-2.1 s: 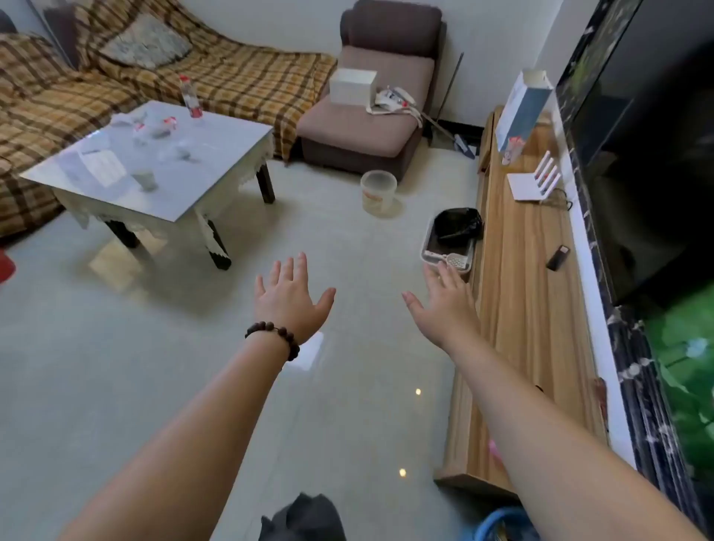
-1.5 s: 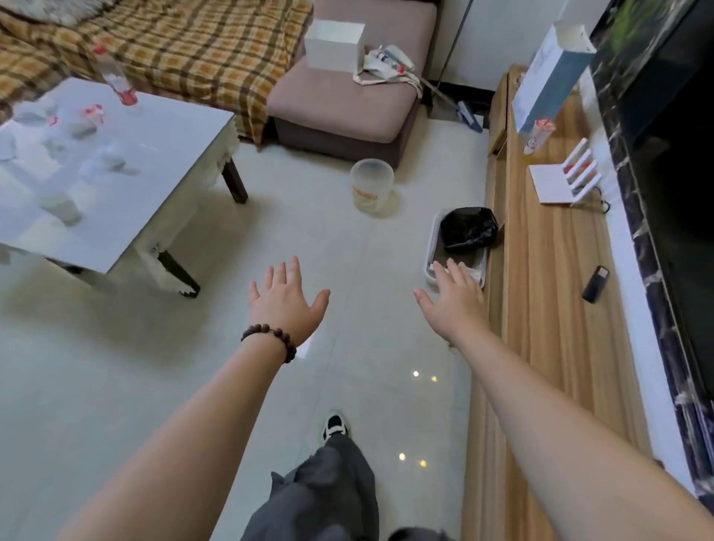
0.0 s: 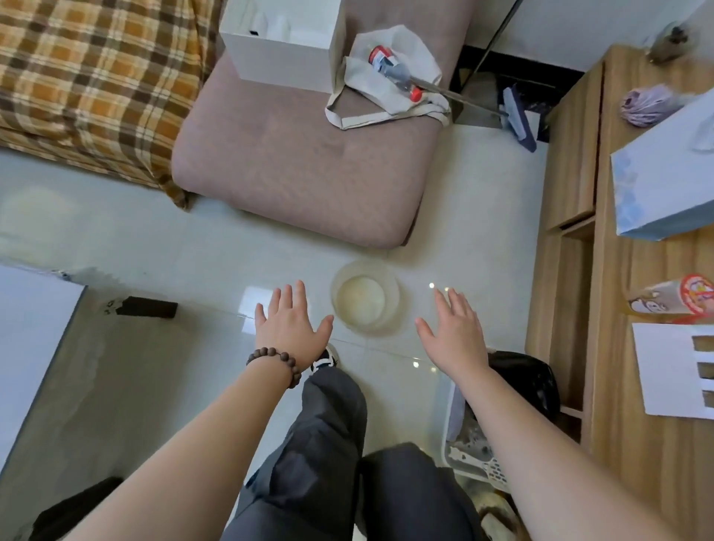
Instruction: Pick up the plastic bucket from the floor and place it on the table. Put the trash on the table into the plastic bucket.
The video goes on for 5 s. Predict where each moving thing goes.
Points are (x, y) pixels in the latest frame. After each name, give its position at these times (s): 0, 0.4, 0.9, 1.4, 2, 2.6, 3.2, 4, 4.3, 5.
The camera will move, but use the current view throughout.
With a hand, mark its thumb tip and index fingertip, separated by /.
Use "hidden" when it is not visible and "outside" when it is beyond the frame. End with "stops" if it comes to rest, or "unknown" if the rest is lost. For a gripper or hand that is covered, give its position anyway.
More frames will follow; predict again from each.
translucent plastic bucket: (365, 297) (365, 297) (363, 297) (335, 270) (179, 273) outside outside outside outside outside
left hand: (327, 311)/(297, 278) (339, 291)/(319, 279) (328, 298)/(326, 296) (277, 277)/(273, 274) (65, 339)/(60, 336) outside outside outside outside outside
right hand: (419, 316)/(438, 288) (396, 295)/(411, 283) (396, 295)/(386, 284) (393, 253)/(368, 236) (232, 204)/(208, 186) outside outside outside outside outside

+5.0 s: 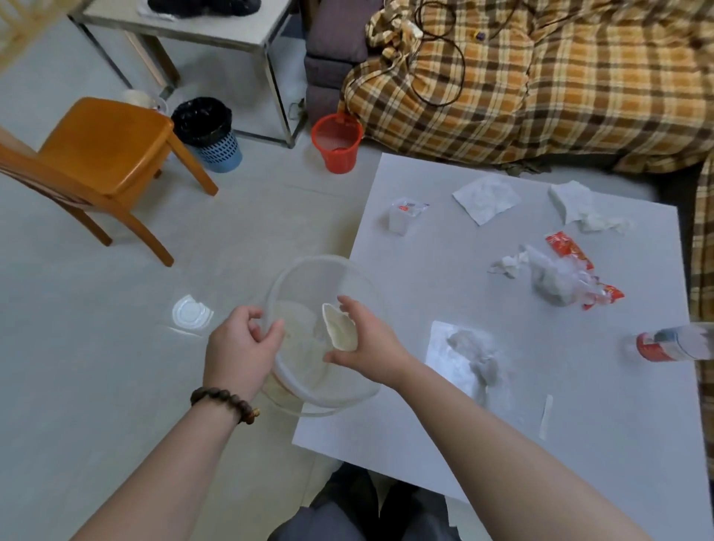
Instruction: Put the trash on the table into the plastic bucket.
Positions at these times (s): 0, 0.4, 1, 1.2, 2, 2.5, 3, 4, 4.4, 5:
translucent plastic bucket: (326, 332) (367, 332) (439, 385) (449, 396) (496, 425) (497, 429) (562, 454) outside outside outside
squashed paper cup: (339, 328) (375, 337) (446, 388) (451, 400) (500, 423) (500, 427) (573, 445) outside outside outside
crumpled white plastic film: (476, 352) (476, 352) (476, 367) (500, 356) (453, 441) (458, 444) (497, 464) (675, 500) outside outside
thin white straw: (546, 416) (546, 416) (546, 416) (546, 416) (546, 416) (543, 417) (525, 456) outside outside outside
left hand: (278, 318)/(264, 313) (319, 318)/(304, 313) (404, 389)/(379, 392) (413, 405)/(387, 405) (455, 432)/(430, 429) (456, 438)/(440, 435) (508, 456)/(477, 446) outside/(700, 520) outside outside
right hand: (325, 352)/(339, 298) (482, 361)/(502, 330) (507, 384)/(494, 364) (526, 369)/(517, 349) (581, 426)/(550, 409) (568, 413)/(563, 418) (548, 463)/(544, 447) outside outside outside

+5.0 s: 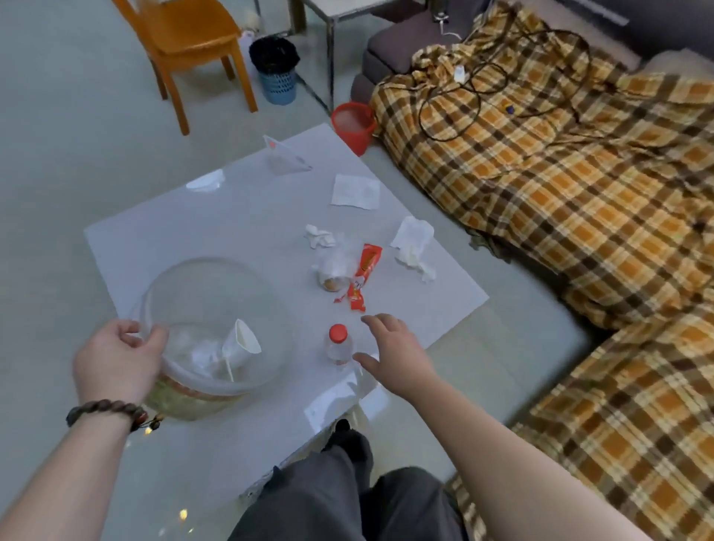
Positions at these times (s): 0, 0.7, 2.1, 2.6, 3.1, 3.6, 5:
translucent plastic bucket: (214, 334) (250, 308) (259, 297) (270, 298) (280, 289) (255, 308) (261, 294)
squashed paper cup: (241, 342) (265, 308) (282, 291) (290, 294) (282, 301) (274, 308) hidden
crumpled white plastic film: (204, 355) (241, 328) (262, 308) (273, 314) hidden hidden hidden
thin white straw: (229, 367) (266, 334) (282, 308) (291, 313) (282, 320) (273, 328) hidden
red-capped plastic bottle: (339, 344) (352, 235) (266, 285) (271, 287) (283, 273) (257, 296) (265, 275)
red snack wrapper: (361, 277) (361, 277) (361, 273) (347, 250) (261, 296) (242, 312) (250, 295)
clear plastic bag with food scraps: (332, 269) (332, 269) (332, 269) (332, 269) (332, 269) (332, 271) (284, 330)
left hand: (156, 326)/(143, 329) (198, 318)/(181, 327) (220, 317)/(207, 323) (234, 318)/(220, 330) (237, 317)/(222, 326) (212, 333)/(199, 344) (217, 323)/(206, 330)
right hand: (355, 351)/(364, 312) (368, 219)/(368, 207) (371, 282)/(356, 271) (361, 249)/(358, 249) (287, 301)/(277, 287) (332, 266)/(327, 243) (311, 269)/(306, 247)

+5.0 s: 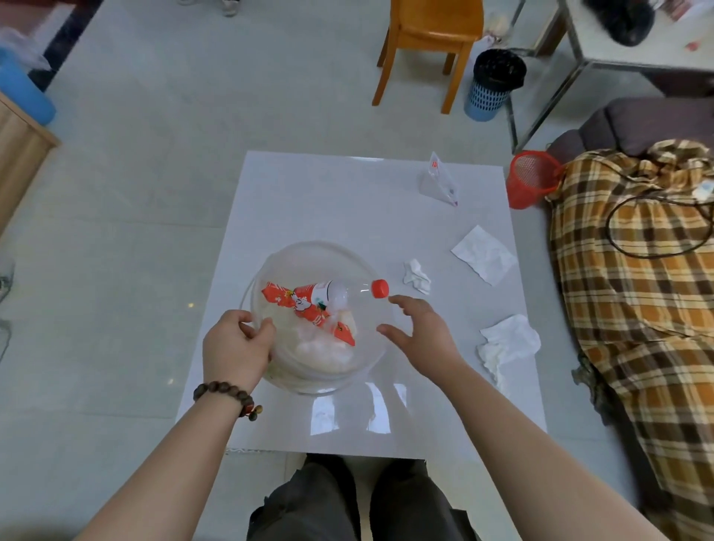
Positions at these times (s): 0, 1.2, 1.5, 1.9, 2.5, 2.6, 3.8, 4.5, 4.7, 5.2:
translucent plastic bucket: (319, 316) (405, 339) (429, 357) (429, 367) (455, 380) (472, 384) (578, 333) (488, 316) (472, 304) (465, 285)
squashed paper cup: hidden hidden hidden (456, 363) (474, 349) (487, 352) hidden hidden hidden hidden
red-capped plastic bottle: (338, 294) (420, 310) (441, 330) (439, 341) (452, 344) (467, 349) (576, 306) (476, 288) (457, 279) (449, 264)
red snack wrapper: (309, 311) (374, 337) (413, 358) (419, 370) (455, 385) (472, 389) (582, 334) (497, 308) (481, 292) (472, 272)
clear plastic bag with food scraps: (324, 348) (432, 368) (458, 392) (461, 394) (497, 374) (513, 374) hidden hidden hidden hidden
small crumpled tissue: (416, 277) (416, 328) (432, 388) (433, 398) (483, 398) (499, 400) hidden hidden hidden hidden
rumpled white tissue bunch: (505, 345) (505, 345) (505, 345) (505, 345) (494, 355) (488, 360) (533, 374) (504, 337) (495, 320) (489, 297)
flat white tissue: (484, 254) (484, 254) (484, 254) (484, 254) (484, 254) (484, 254) (484, 254) (484, 254) (483, 254) (473, 271)
left hand: (266, 319)/(255, 316) (368, 366)/(355, 372) (386, 387)/(366, 388) (394, 401)/(373, 406) (459, 437)/(462, 447) (486, 436)/(472, 450) (565, 397)/(558, 403) (499, 353)/(481, 374) (497, 336)/(484, 361) (496, 311)/(486, 337)
right hand: (378, 325)/(389, 297) (439, 342)/(430, 331) (465, 377)/(447, 348) (539, 364)/(530, 335) (518, 345)/(491, 351) (514, 342)/(493, 347) (558, 367)/(534, 372) (533, 250)/(512, 240) (521, 241)/(500, 236) (487, 245)/(473, 249)

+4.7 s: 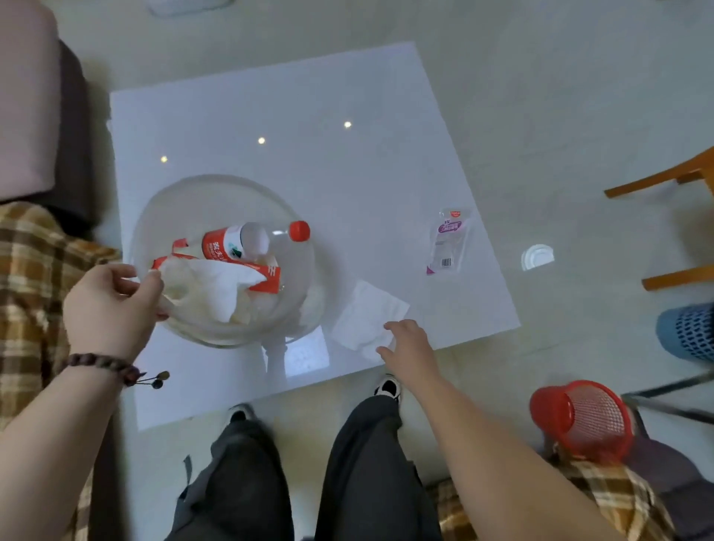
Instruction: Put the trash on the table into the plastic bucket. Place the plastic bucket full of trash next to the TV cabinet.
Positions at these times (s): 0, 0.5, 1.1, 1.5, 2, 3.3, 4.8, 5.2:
translucent plastic bucket: (223, 260) (258, 257) (328, 240) (327, 238) (316, 239) (382, 233) (679, 58) outside
red-capped plastic bottle: (254, 240) (285, 237) (394, 221) (372, 219) (361, 218) (427, 208) outside outside
red snack wrapper: (251, 274) (287, 270) (350, 269) (348, 253) (342, 253) (410, 250) (708, 64) outside
rumpled white tissue bunch: (206, 288) (251, 284) (317, 268) (315, 265) (312, 265) (385, 265) outside outside
flat white tissue: (369, 319) (358, 323) (297, 229) (305, 239) (296, 242) (365, 208) (615, 63) outside
clear pouch with purple label: (448, 241) (448, 241) (448, 241) (448, 241) (443, 243) (337, 235) (631, 70) outside
left hand: (154, 268)/(144, 274) (198, 272)/(188, 283) (269, 253)/(257, 250) (267, 247)/(255, 244) (257, 250)/(246, 250) (292, 230)/(287, 231) (627, 59)/(612, 67) outside
right hand: (380, 347)/(386, 324) (382, 321)/(373, 307) (338, 231)/(327, 221) (442, 200)/(448, 186) (463, 209)/(462, 218) (475, 237)/(471, 242) outside outside

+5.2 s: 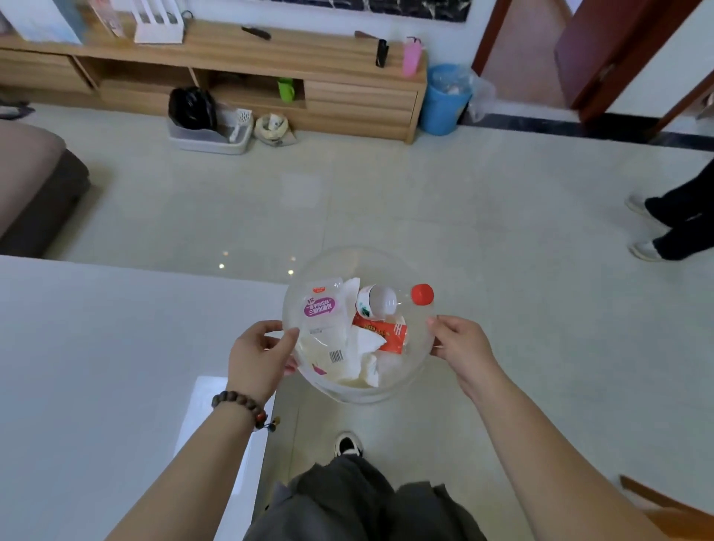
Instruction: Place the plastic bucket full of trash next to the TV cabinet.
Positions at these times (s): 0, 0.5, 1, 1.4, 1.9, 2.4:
translucent plastic bucket: (358, 323) (360, 153) (336, 51) (315, 36) (324, 112) (328, 126)
red-capped plastic bottle: (389, 300) (379, 137) (349, 39) (327, 28) (333, 106) (337, 120)
red snack wrapper: (383, 332) (377, 159) (348, 54) (324, 37) (331, 112) (334, 126)
rumpled white tissue bunch: (364, 346) (365, 168) (339, 60) (316, 41) (326, 115) (329, 129)
flat white tissue: (347, 299) (349, 138) (326, 39) (309, 27) (320, 104) (325, 118)
clear pouch with purple label: (326, 325) (337, 158) (317, 55) (301, 41) (314, 118) (318, 129)
left hand: (293, 328)/(286, 326) (314, 157)/(309, 163) (302, 50)/(298, 51) (290, 36)/(285, 37) (305, 114)/(302, 116) (309, 127)/(306, 129)
right hand: (429, 321)/(422, 336) (408, 150)/(400, 157) (374, 56)/(367, 60) (345, 39)/(339, 36) (343, 111)/(343, 115) (346, 126)/(345, 129)

